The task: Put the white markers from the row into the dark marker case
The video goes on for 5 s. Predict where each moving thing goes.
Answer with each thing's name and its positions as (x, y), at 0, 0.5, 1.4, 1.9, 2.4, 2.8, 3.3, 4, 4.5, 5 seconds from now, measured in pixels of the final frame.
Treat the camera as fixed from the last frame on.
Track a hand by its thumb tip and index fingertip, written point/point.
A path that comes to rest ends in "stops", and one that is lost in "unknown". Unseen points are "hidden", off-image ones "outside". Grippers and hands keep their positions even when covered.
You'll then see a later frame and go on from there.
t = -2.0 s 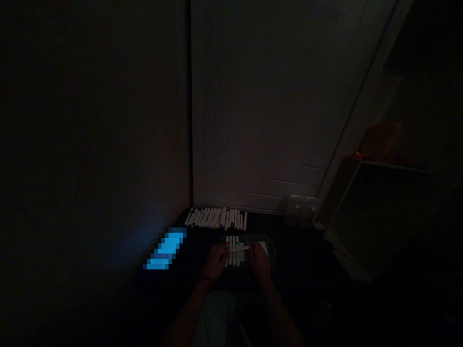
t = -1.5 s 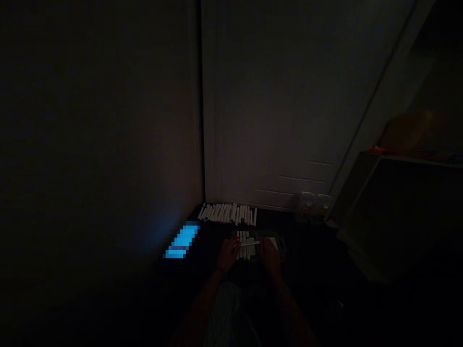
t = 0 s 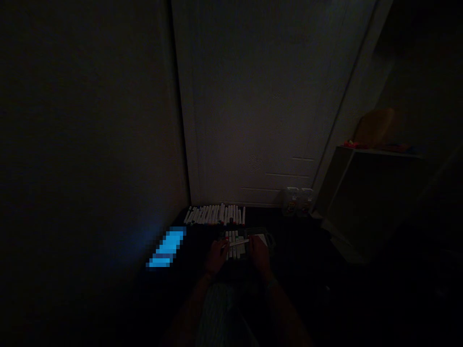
left hand: (227, 245)/(229, 243) (228, 245)/(229, 242) (227, 245)/(229, 242) (227, 245)/(229, 241) (228, 245)/(229, 241) (227, 244)/(229, 241) (225, 242)/(225, 235) (237, 254)/(231, 235) (236, 252)/(228, 233) (235, 254)/(228, 233)

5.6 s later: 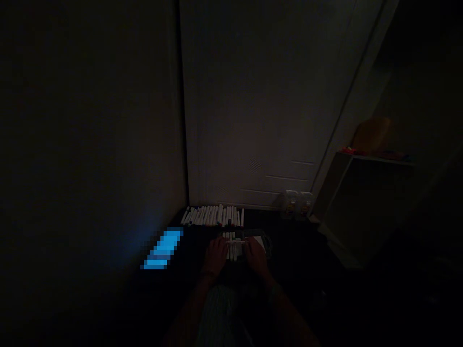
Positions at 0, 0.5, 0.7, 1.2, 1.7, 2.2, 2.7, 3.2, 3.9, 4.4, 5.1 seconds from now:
right hand: (248, 243)/(244, 242) (248, 243)/(243, 237) (249, 243)/(246, 233) (250, 242)/(245, 236) (249, 242)/(243, 240) stops

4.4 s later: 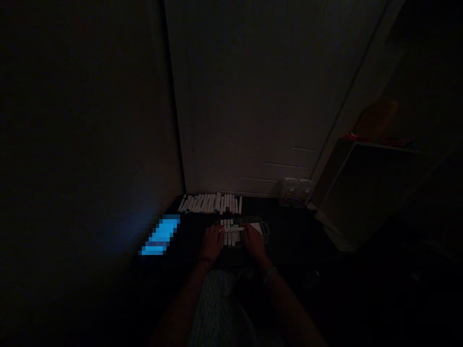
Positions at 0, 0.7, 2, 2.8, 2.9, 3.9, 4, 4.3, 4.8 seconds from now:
white marker: (234, 229) (233, 230) (233, 230) (232, 229) (231, 230) (239, 222) (239, 222) (241, 223) (236, 228)
left hand: (223, 232)/(224, 230) (222, 232)/(224, 230) (221, 232)/(223, 230) (222, 232)/(224, 230) (223, 232)/(224, 230) (235, 242)/(231, 224) (237, 244)/(233, 227) stops

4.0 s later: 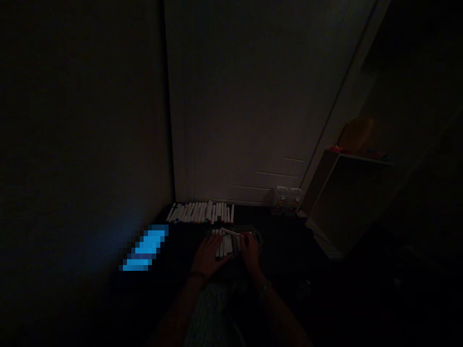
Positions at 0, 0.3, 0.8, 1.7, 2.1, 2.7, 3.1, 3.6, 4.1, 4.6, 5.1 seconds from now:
white marker: (231, 232) (233, 233) (229, 239) (230, 241) (230, 238) (229, 236) (232, 237) stops
left hand: (229, 256)/(225, 237) (228, 256)/(225, 240) (227, 255)/(225, 239) (228, 256)/(225, 239) (228, 256)/(225, 240) (228, 256)/(225, 240) (227, 256)/(224, 240) (220, 245)/(219, 237) stops
right hand: (244, 237)/(241, 236) (244, 237)/(241, 234) (233, 246)/(229, 239) (234, 246)/(231, 240) (236, 244)/(232, 239) (239, 241)/(234, 237) (242, 238)/(239, 232) (248, 237)/(242, 237) stops

